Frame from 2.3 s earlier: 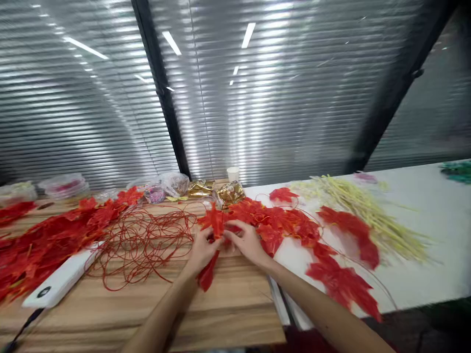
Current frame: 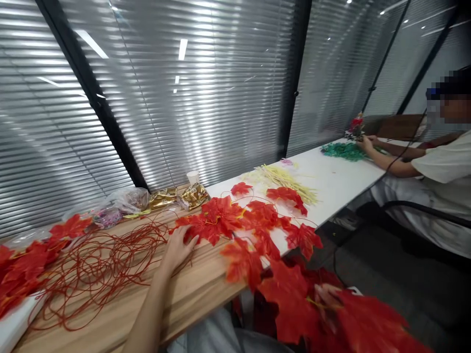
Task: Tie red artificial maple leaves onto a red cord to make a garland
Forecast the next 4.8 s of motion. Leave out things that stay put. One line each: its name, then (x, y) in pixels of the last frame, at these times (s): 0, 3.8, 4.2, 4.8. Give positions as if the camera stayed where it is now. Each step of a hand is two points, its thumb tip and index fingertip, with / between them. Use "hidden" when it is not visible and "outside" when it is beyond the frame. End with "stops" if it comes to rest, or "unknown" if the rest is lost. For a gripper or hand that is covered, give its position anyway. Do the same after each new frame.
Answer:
bunch of red maple leaves: hidden hidden (91, 222) (209, 203)

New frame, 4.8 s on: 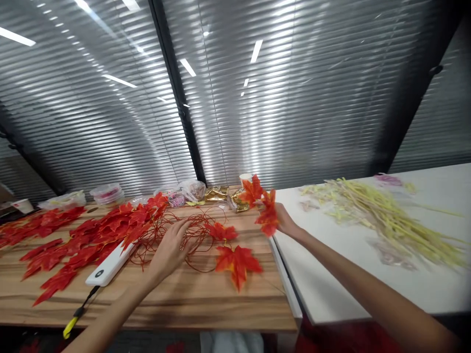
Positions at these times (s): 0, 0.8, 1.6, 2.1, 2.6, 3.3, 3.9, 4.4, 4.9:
tangled red cord: (177, 240) (174, 249) (171, 239) (172, 242) (172, 242) (171, 247) stops
bunch of red maple leaves: (258, 208) (228, 266) (248, 246) (252, 237) stops
left hand: (194, 241)/(195, 225) (164, 230)/(169, 238) (172, 253)/(173, 246) (171, 253)/(172, 247) (165, 252)/(167, 257) (158, 263)/(164, 261) (164, 268)/(170, 260) (173, 259)/(180, 255) (199, 253)/(196, 245)
right hand: (264, 212)/(254, 208) (222, 300)/(204, 290) (281, 240)/(263, 230) (214, 288)/(198, 266) (201, 252)/(198, 255) (200, 253)/(197, 253) (205, 243)/(201, 242) (200, 249)/(199, 249) (202, 248)/(203, 251)

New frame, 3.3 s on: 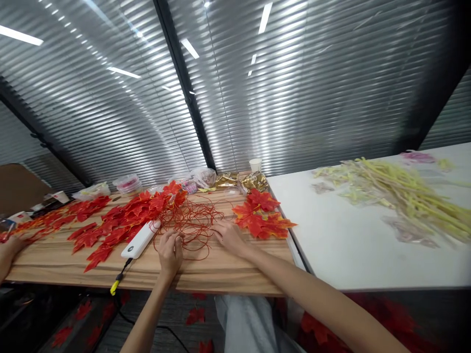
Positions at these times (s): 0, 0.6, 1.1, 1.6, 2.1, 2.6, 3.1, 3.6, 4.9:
left hand: (177, 240)/(183, 238) (183, 244)/(187, 237) (190, 236)/(196, 233) (213, 231)/(209, 225) (215, 235)/(215, 235) (216, 237)/(216, 230) (215, 233)/(215, 235) (216, 235)/(219, 237) (212, 231)/(213, 226)
right hand: (214, 231)/(211, 232) (218, 223)/(214, 222) (214, 228)/(213, 228) (215, 227)/(216, 230) (213, 230)/(216, 233) (215, 230)/(218, 234) (215, 226)/(215, 231) (217, 226)/(217, 230) (228, 209)/(229, 219)

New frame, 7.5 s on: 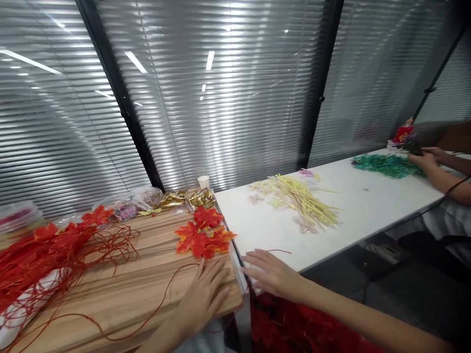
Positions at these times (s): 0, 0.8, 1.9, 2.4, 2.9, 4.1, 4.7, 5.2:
bunch of red maple leaves: (204, 235) (203, 231) (178, 227) (177, 228) (172, 232) (165, 244) stops
single red maple leaf: hidden hidden (205, 227) (206, 231) (213, 219) (208, 214) stops
left hand: (225, 291)/(233, 269) (209, 231)/(211, 231) (195, 220)/(196, 219) (197, 220)/(196, 219) (197, 221)/(197, 217) (198, 225)/(202, 220) (196, 228)/(201, 220) (196, 228)/(201, 219)
right hand: (255, 282)/(242, 271) (218, 244)/(217, 251) (199, 236)/(198, 236) (205, 226)/(203, 229) unknown

